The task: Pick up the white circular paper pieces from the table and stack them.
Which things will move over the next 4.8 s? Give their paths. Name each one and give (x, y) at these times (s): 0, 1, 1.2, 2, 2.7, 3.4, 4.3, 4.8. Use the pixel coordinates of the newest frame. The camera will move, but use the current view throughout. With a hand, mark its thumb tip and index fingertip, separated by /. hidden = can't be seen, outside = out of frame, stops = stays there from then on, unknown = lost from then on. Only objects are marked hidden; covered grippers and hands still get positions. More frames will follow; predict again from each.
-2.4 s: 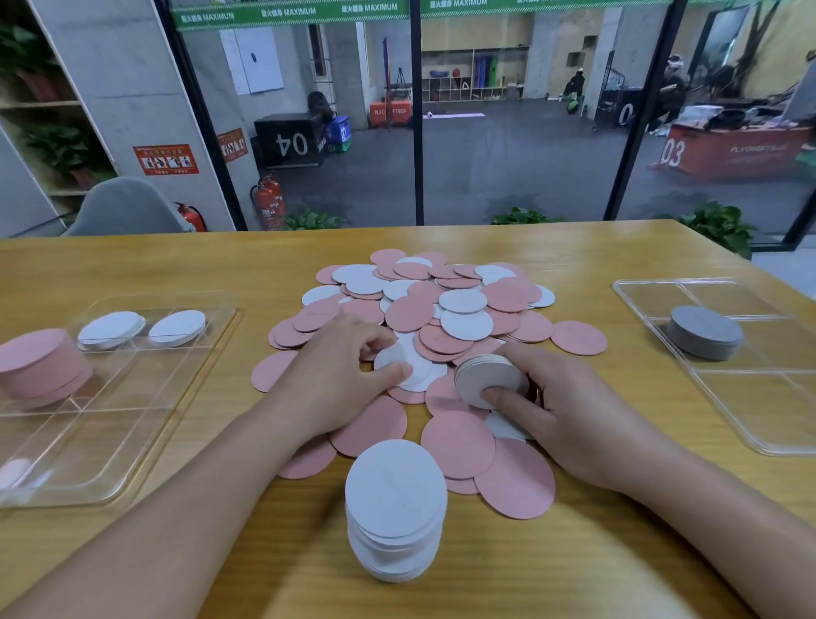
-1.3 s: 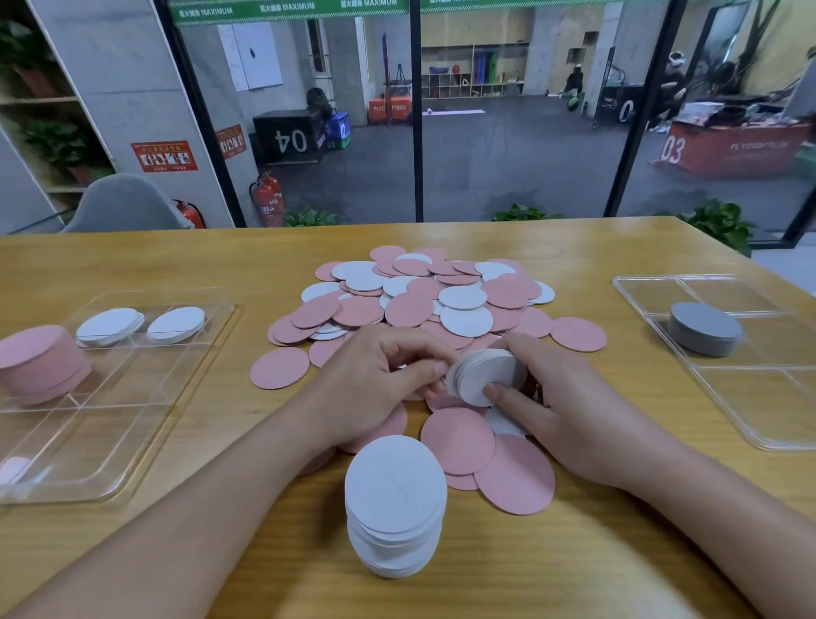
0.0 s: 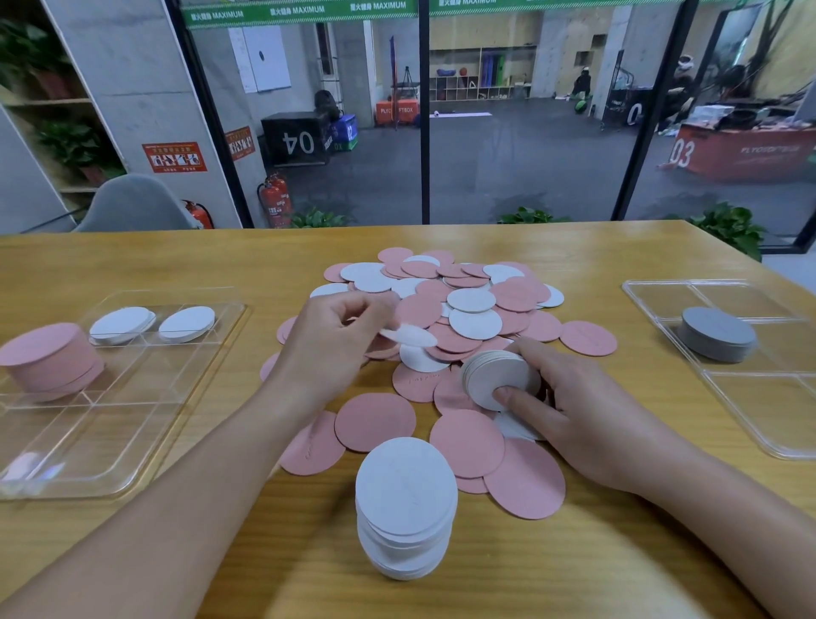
white paper circle: (423, 356) (423, 356) (422, 352) (408, 333) (465, 376) hidden hidden hidden
white paper circle: (472, 299) (472, 299) (472, 299) (472, 299) (472, 299) (475, 305) (415, 354) (451, 371)
white paper circle: (476, 323) (476, 323) (476, 323) (476, 323) (476, 323) (480, 320) (423, 392) (423, 392)
left hand: (391, 303)/(395, 323) (413, 342)/(414, 334) (427, 362)/(406, 343) (384, 318)/(390, 326) (443, 362)/(459, 354) (497, 327)/(490, 307) (421, 366)/(418, 334) (417, 362)/(429, 366)
right hand: (502, 394)/(509, 392) (498, 390)/(506, 395) (499, 390)/(505, 393) (498, 390)/(506, 395) (499, 391)/(496, 371) (498, 390)/(508, 395) (497, 392)/(511, 396) (496, 389)/(490, 372)

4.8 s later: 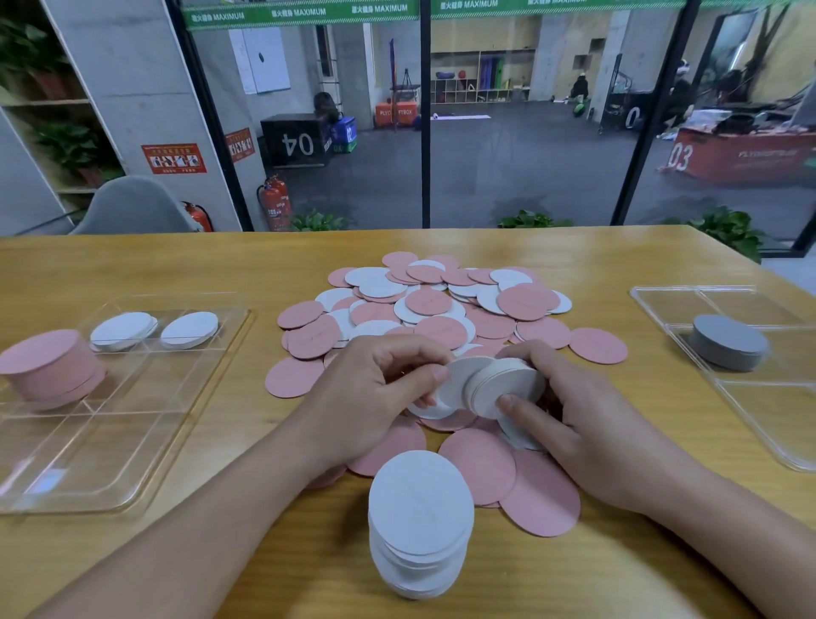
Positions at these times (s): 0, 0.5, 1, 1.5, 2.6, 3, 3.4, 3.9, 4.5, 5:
small stack of white paper circles: (505, 388) (498, 396) (498, 396) (499, 396) (498, 393) (496, 394) (497, 394) (503, 390) (482, 393) (480, 400)
white paper circle: (432, 407) (431, 391) (427, 377) (424, 370) hidden hidden hidden hidden hidden hidden
white paper circle: hidden hidden hidden hidden (409, 369) (421, 383) (408, 360) (436, 370) hidden hidden
left hand: (428, 371)/(440, 375) (430, 399)/(433, 358) (414, 369)/(414, 358) (404, 360)/(415, 344) (405, 383)/(409, 388) (428, 396)/(424, 360) (384, 342)/(393, 337) (410, 366)/(420, 345) (454, 391)/(464, 381) (372, 362)/(370, 400)
right hand: (509, 399)/(503, 382) (502, 412)/(501, 401) (503, 409)/(506, 407) (502, 407)/(507, 408) (504, 407)/(507, 406) (504, 407)/(507, 406) (504, 408)/(509, 407) (506, 399)/(515, 405) (492, 406)/(483, 382) (516, 389)/(520, 397)

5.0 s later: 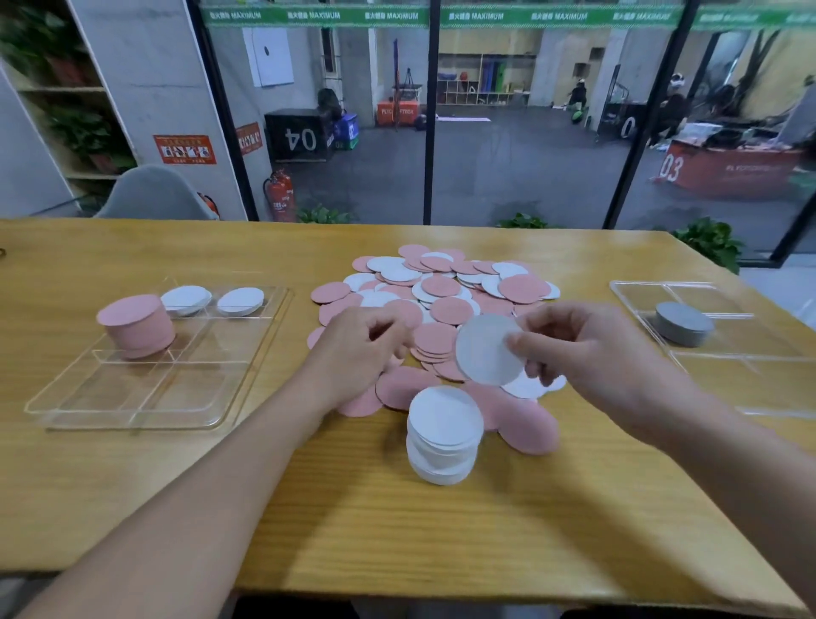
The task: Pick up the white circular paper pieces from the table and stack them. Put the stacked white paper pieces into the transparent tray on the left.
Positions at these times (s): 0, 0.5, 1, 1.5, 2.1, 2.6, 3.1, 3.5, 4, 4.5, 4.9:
tall stack of white paper circles: (444, 435) (445, 428) (442, 429) (436, 433) (427, 451) (426, 449) (422, 459) (239, 282) (166, 274) (169, 277) (172, 278)
left hand: (405, 325)/(403, 353) (434, 385)/(435, 417) (423, 393)/(409, 443) (417, 410)/(424, 432) (433, 497)/(413, 384) (438, 485)/(399, 379) (422, 497)/(412, 413) (204, 277)/(216, 258) (127, 252)/(144, 260) (136, 256)/(109, 275) (138, 250)/(119, 283)
right hand: (517, 340)/(519, 347) (469, 400)/(483, 431) (444, 421)/(455, 452) (436, 444)/(445, 451) (431, 515)/(427, 422) (433, 501)/(440, 400) (442, 508)/(437, 426) (238, 269)/(258, 280) (166, 251)/(187, 277) (172, 253)/(208, 282) (168, 250)/(210, 291)

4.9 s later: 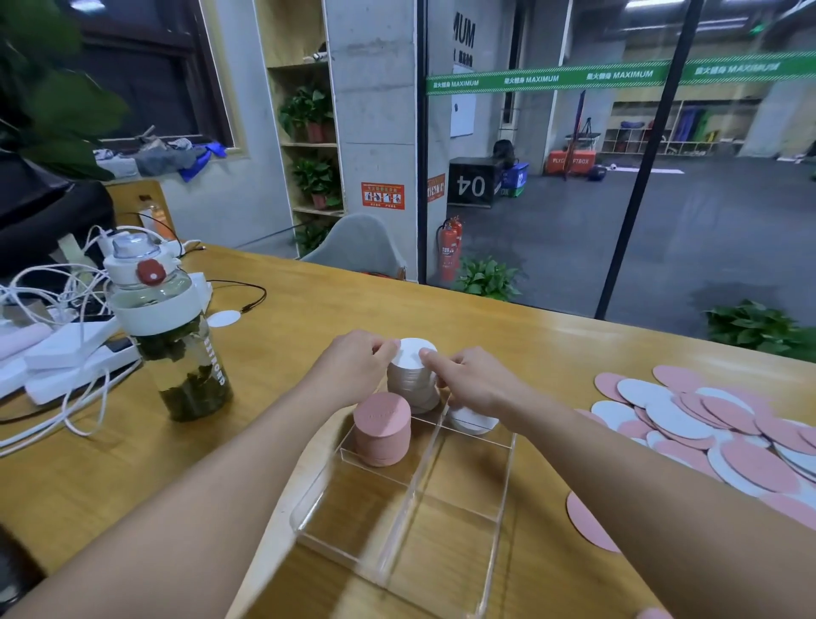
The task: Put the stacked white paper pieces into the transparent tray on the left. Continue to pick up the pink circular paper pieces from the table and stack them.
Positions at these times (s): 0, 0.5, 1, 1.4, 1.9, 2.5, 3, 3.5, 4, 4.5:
left hand: (392, 340)/(368, 370) (394, 340)/(373, 376) (384, 323)/(365, 359) (468, 367)/(468, 400) outside outside (805, 566)/(798, 602) (813, 610)/outside outside outside
right hand: (423, 348)/(446, 394) (419, 352)/(437, 395) (433, 346)/(456, 385) (527, 393)/(532, 425) outside outside outside outside outside outside

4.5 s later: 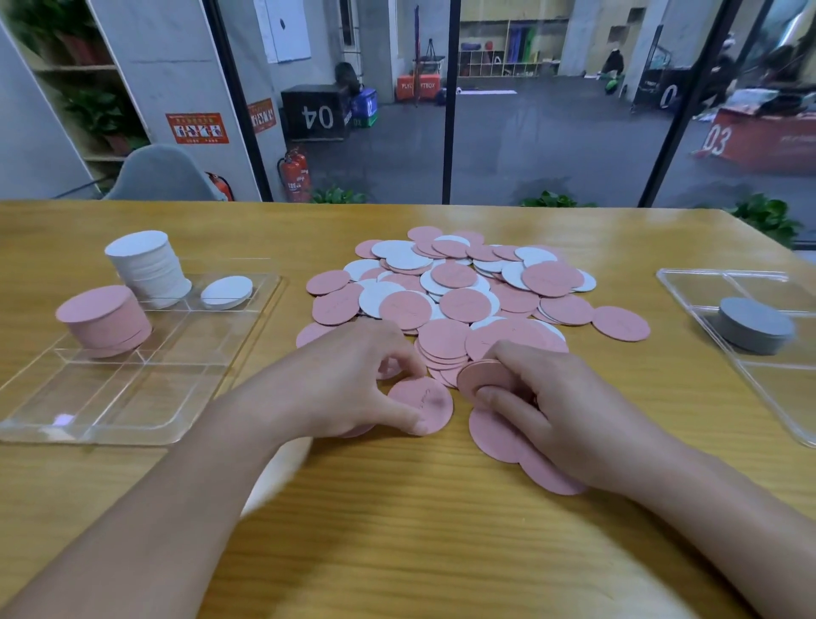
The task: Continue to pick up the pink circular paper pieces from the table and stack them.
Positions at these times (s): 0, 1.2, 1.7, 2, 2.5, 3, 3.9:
stack of pink paper circles: (491, 383) (482, 388) (497, 380) (495, 380) (522, 387) (515, 389) (499, 383)
pink paper circle: (353, 425) (349, 407) (424, 369) (462, 386) hidden hidden hidden
left hand: (424, 430)/(418, 387) (372, 435)/(352, 397) (401, 355)/(399, 358) (437, 370)/(448, 378) (511, 340)/(532, 323) (456, 373)/(465, 327) (434, 344)/(460, 349)
right hand: (491, 394)/(518, 402) (480, 397)/(506, 405) (492, 389)/(507, 393) (488, 390)/(489, 373) (511, 396)/(512, 388) (506, 396)/(546, 396) (496, 397)/(512, 398)

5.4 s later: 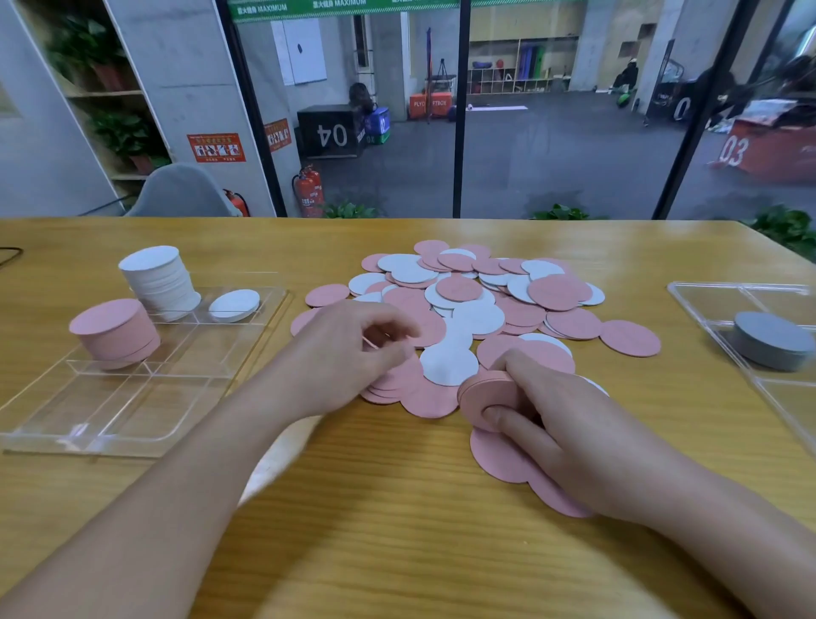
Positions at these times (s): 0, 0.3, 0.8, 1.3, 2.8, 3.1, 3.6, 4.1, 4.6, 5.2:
pink paper circle: (394, 369) (393, 369) (414, 336) (439, 379) hidden hidden hidden hidden hidden hidden
pink paper circle: hidden hidden (391, 373) hidden (421, 364) (444, 391) hidden hidden hidden hidden
pink paper circle: hidden hidden hidden hidden (388, 389) (390, 385) (394, 378) (392, 375) (437, 375) hidden
left hand: (401, 347)/(415, 338) (406, 383)/(403, 349) (392, 305)/(399, 333) (426, 360)/(426, 359) (406, 348)/(398, 346) (430, 371)/(429, 372) (392, 359)/(400, 349) (392, 387)/(390, 354) (423, 363)/(412, 357) (455, 395)/(460, 391)
right hand: (496, 411)/(509, 409) (495, 410)/(505, 404) (498, 412)/(507, 407) (496, 411)/(510, 407) (494, 410)/(508, 409) (491, 411)/(499, 402) (494, 410)/(504, 407) (493, 410)/(503, 407) (493, 409)/(505, 407) (483, 407)/(492, 401)

